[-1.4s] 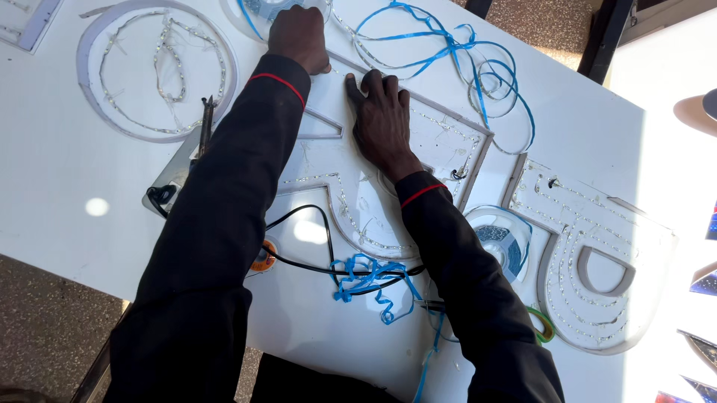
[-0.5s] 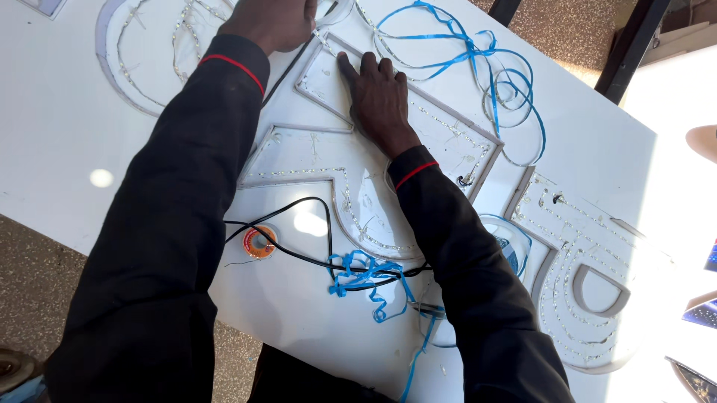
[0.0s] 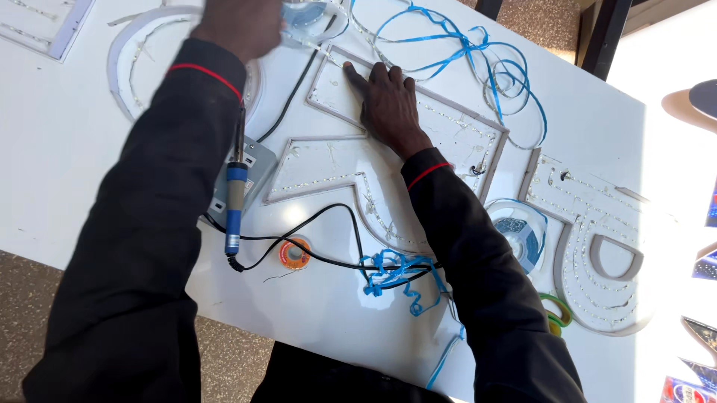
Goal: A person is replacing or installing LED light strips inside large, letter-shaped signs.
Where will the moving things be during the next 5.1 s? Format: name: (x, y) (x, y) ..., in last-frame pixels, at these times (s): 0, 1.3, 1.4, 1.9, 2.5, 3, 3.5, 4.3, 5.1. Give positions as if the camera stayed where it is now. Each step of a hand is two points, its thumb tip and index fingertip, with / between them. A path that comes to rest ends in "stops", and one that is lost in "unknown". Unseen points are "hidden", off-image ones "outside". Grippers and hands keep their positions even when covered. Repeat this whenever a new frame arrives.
LED strip with blue backing: (325, 52) (339, 77) (335, 82) (330, 85) (328, 87) (327, 85) (332, 79) (332, 74) (327, 75)
left hand: (280, 25)/(268, 18) (330, 61)/(335, 43) (329, 55)/(334, 37) (328, 49)/(333, 61) (332, 65)/(334, 61) (316, 54)/(334, 62) (323, 57)/(334, 62) stops
right hand: (377, 98)/(348, 62) (323, 92)/(338, 77) (323, 96)/(322, 84) (341, 102)/(335, 86) (340, 101)/(329, 94) (335, 96)/(324, 98) (355, 92)/(332, 67) (340, 80)/(336, 86) (350, 99)/(329, 78)

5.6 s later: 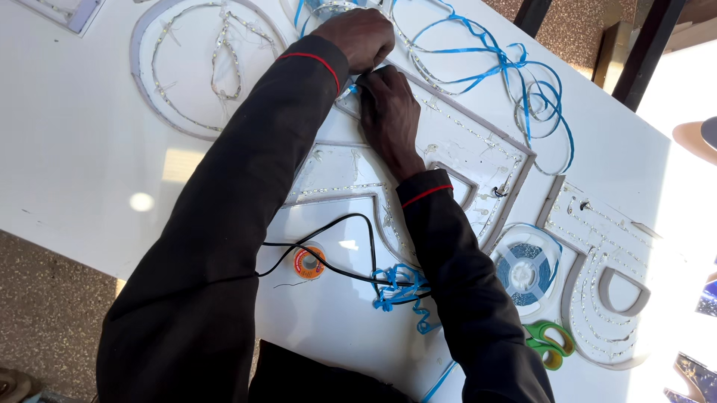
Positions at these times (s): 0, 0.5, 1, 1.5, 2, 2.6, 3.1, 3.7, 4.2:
LED strip with blue backing: (358, 78) (355, 87) (364, 76) (381, 102) (369, 74) (367, 76) (362, 77) (365, 83) (368, 94)
left hand: (356, 55)/(366, 66) (355, 55)/(367, 66) (362, 65)/(366, 62) (342, 73)/(361, 69) (336, 92)/(347, 98) (337, 108)/(345, 103) (337, 108)/(341, 106) (347, 111)/(351, 100) (340, 103)/(352, 107)
right hand: (366, 92)/(361, 84) (379, 115)/(350, 98) (371, 82)/(373, 83) (389, 123)/(400, 108) (382, 85)/(366, 73) (378, 84)/(368, 70) (394, 89)/(362, 71) (392, 97)/(363, 81) (361, 113)/(362, 111)

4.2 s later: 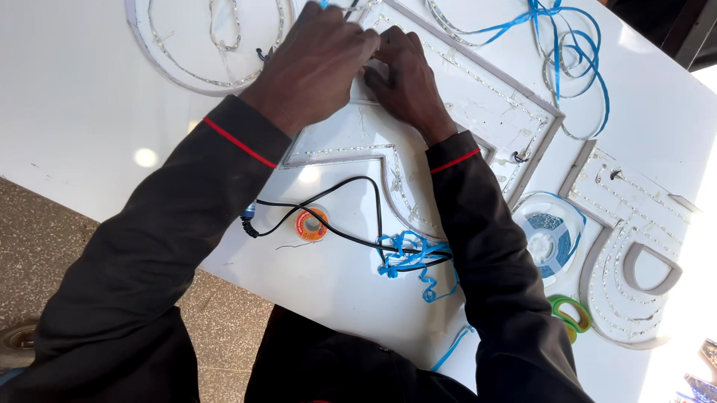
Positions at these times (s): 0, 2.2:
LED strip with blue backing: (375, 50) (456, 114)
right hand: (368, 72)/(370, 70) (568, 127)/(563, 132)

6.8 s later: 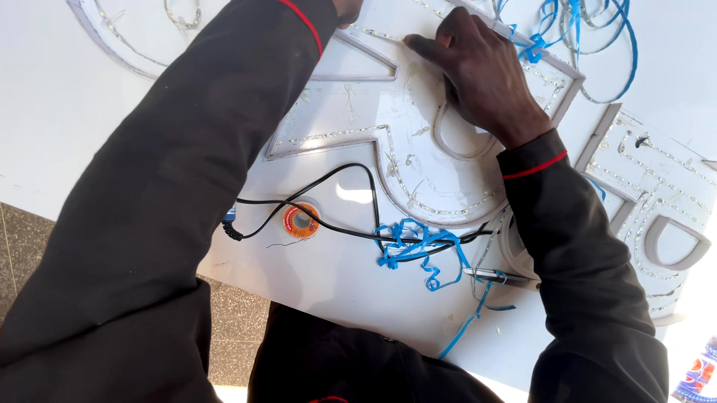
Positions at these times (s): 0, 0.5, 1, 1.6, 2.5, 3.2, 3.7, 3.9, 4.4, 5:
LED strip with blue backing: (387, 37) (390, 50) (404, 57) (434, 64) (425, 79) (406, 140) (426, 75) (425, 77) (413, 84) (413, 82)
right hand: (456, 62)/(413, 39) (457, 77)/(414, 59) (433, 66)/(410, 56) (470, 81)/(449, 65) (431, 106)/(425, 91) (364, 256)/(365, 252) (437, 100)/(435, 84) (427, 112)/(427, 83) (408, 112)/(417, 86) (403, 125)/(409, 98)

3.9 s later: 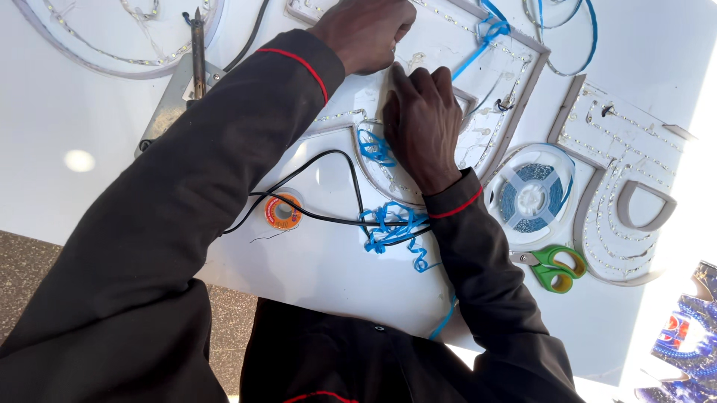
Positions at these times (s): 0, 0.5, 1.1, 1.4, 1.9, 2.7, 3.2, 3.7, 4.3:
LED strip with blue backing: (393, 63) (382, 70) (383, 70) (382, 101) (379, 66) (379, 72) (365, 77) (363, 78) (354, 75)
left hand: (370, 41)/(386, 43) (386, 45)/(386, 43) (393, 44)/(393, 28) (370, 53)/(388, 39) (355, 106)/(360, 98) (358, 95)/(362, 93) (337, 79)/(337, 58) (330, 76)/(333, 51) (332, 101)/(332, 71)
right hand: (398, 97)/(396, 67) (379, 98)/(386, 71) (375, 112)/(379, 84) (394, 100)/(387, 88) (399, 64)/(385, 65) (387, 71)/(380, 74) (389, 76)/(381, 75) (384, 75)/(383, 78) (367, 76)/(384, 76)

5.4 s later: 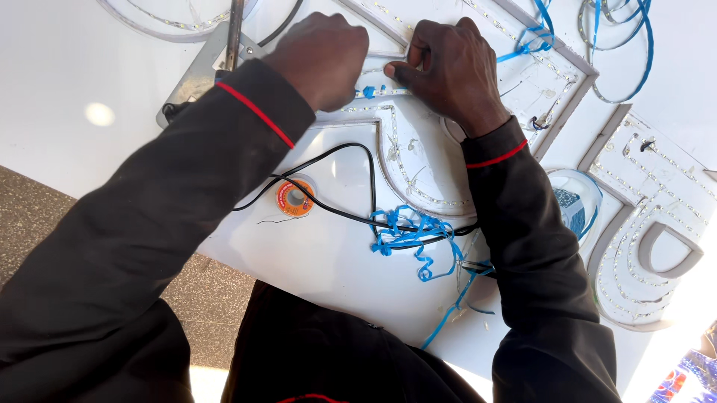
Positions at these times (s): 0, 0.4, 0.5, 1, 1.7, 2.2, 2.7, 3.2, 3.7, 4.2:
LED strip with blue backing: (376, 71) (377, 66) (378, 68) (354, 73) (353, 99) (316, 124) (334, 91) (318, 132) (305, 106) (313, 97)
left hand: (342, 75)/(343, 64) (342, 73)/(349, 83) (349, 67)/(352, 77) (289, 63)/(296, 71) (151, 106)/(153, 127) (291, 78)/(285, 89) (345, 38)/(360, 36) (341, 70)/(343, 40) (332, 69)/(316, 41) (297, 66)/(305, 82)
right hand: (390, 71)/(417, 68) (380, 63)/(406, 65) (385, 62)/(404, 62) (356, 68)/(394, 65) (386, 111)/(384, 105) (324, 155)/(325, 148) (315, 122)/(335, 93) (282, 249)/(299, 246) (350, 124)/(353, 116) (326, 125)/(306, 94)

